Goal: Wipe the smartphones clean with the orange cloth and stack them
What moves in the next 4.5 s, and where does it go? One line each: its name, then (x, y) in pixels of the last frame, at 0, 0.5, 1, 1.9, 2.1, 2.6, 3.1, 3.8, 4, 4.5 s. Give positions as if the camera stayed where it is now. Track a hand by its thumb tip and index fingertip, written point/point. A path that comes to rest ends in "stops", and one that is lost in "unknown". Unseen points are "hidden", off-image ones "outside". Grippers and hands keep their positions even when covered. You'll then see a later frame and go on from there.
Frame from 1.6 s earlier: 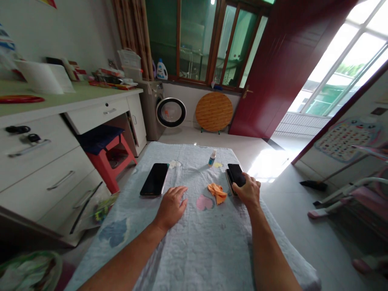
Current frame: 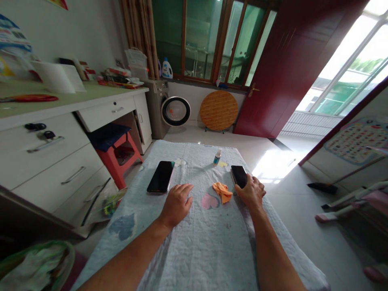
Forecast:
black smartphone: (161, 176) (163, 176) (162, 176) (163, 172) (181, 174) (194, 188) (197, 191) stops
orange cloth: (222, 192) (218, 187) (216, 190) (216, 190) (216, 190) (216, 191) (216, 191) (206, 187) (203, 191) (203, 191)
left hand: (190, 197)/(195, 187) (171, 178)/(162, 166) (169, 183)/(157, 170) (168, 179)/(155, 165) (182, 187)/(176, 170) (195, 202)/(190, 185) (203, 212)/(195, 188) (203, 209)/(197, 191) (202, 209)/(197, 192) (200, 208)/(197, 190)
right hand: (238, 184)/(247, 174) (217, 188)/(213, 181) (215, 191)/(210, 186) (215, 191)/(211, 186) (215, 191)/(211, 185) (211, 195)/(210, 186) (218, 193)/(214, 183) (209, 192)/(204, 189) (206, 196)/(201, 193) (205, 191)/(200, 192)

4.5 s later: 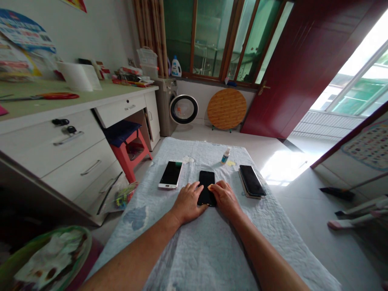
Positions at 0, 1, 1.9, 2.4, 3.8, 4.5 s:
orange cloth: (211, 188) (210, 195) (201, 170) (211, 171) (212, 179) (205, 187)
right hand: (213, 189)/(208, 190) (213, 196)/(208, 199) (202, 170)/(199, 173) (212, 171)/(209, 172) (214, 179)/(211, 179) (207, 188)/(203, 191)

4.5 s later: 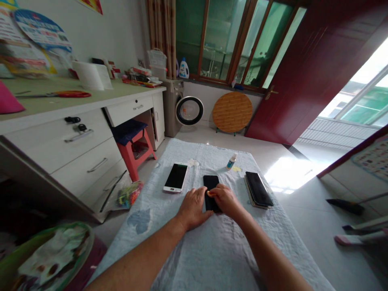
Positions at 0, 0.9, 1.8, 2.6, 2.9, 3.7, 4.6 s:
orange cloth: (210, 193) (219, 174) (228, 214) (218, 180) (221, 188) (224, 197) (215, 175)
right hand: (212, 194)/(208, 197) (221, 175)/(217, 172) (225, 207)/(224, 207) (217, 178)/(217, 180) (220, 187)/(219, 185) (222, 194)/(221, 192) (216, 176)/(213, 177)

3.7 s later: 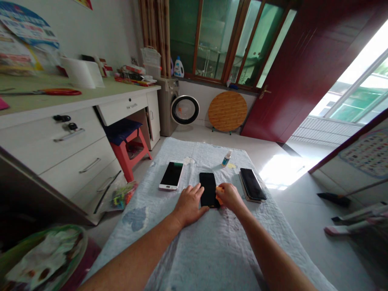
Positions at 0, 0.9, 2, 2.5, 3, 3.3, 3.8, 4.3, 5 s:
orange cloth: (219, 193) (211, 172) (210, 171) (201, 171) (213, 171) (216, 175) (221, 194) (224, 214) (213, 177)
right hand: (217, 190)/(217, 189) (212, 173)/(209, 174) (211, 173)/(209, 174) (202, 172)/(199, 173) (213, 172)/(211, 173) (215, 173)/(215, 177) (220, 191)/(218, 195) (222, 211)/(221, 219) (215, 177)/(211, 178)

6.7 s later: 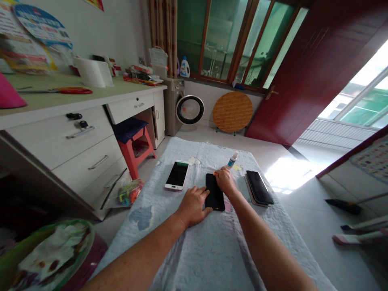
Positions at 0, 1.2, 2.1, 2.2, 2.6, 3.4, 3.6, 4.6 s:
orange cloth: (216, 174) (206, 187) (205, 180) (205, 183) (206, 193) (208, 199) (210, 195) (210, 186)
left hand: (212, 210)/(210, 192) (212, 211)/(211, 196) (213, 210)/(211, 197) (213, 210)/(210, 196) (210, 209)/(206, 180) (212, 209)/(210, 181) (211, 209)/(208, 179) (214, 211)/(214, 197)
right hand: (217, 174)/(213, 176) (207, 189)/(203, 192) (208, 181)/(204, 184) (207, 183)/(204, 187) (206, 193)/(203, 197) (212, 199)/(206, 202) (215, 195)/(208, 197) (211, 187)/(206, 188)

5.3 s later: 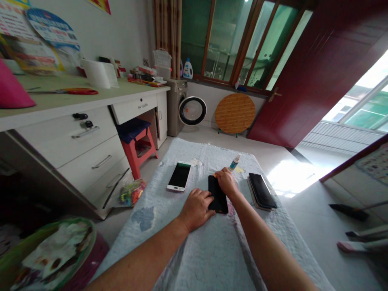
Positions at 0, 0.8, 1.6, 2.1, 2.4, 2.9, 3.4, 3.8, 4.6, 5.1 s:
orange cloth: (217, 175) (217, 198) (220, 176) (209, 174) (219, 174) (224, 179) (220, 200) (217, 199) (215, 180) (216, 176)
right hand: (218, 175)/(214, 177) (219, 202)/(213, 203) (221, 177)/(217, 177) (211, 173)/(207, 174) (220, 174)/(217, 175) (226, 179)/(223, 180) (222, 202)/(217, 203) (219, 198)/(216, 203) (214, 181)/(212, 182) (217, 175)/(214, 177)

